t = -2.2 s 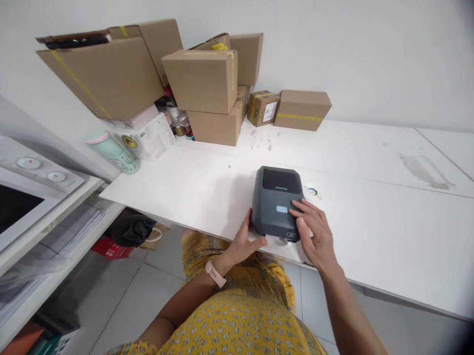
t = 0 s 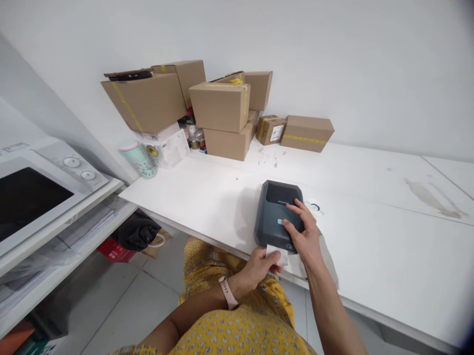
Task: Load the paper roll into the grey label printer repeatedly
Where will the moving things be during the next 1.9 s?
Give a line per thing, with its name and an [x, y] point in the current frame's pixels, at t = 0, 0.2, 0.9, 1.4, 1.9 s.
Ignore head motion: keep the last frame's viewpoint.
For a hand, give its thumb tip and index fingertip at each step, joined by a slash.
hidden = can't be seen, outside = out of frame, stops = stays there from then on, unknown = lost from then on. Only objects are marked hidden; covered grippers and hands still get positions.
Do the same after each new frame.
grey label printer: [280, 216] [280, 216] [286, 211] [287, 209] [284, 202]
white label paper roll: [277, 254] [278, 254] [276, 240] [279, 223] [279, 223]
left hand: [285, 251]/[280, 264] [287, 252]/[280, 266] [281, 254]/[278, 269] [251, 225]/[257, 234] [271, 209]/[263, 190]
right hand: [285, 219]/[288, 207] [286, 219]/[288, 207] [320, 234]/[315, 217] [313, 218]/[311, 215] [305, 172]/[313, 157]

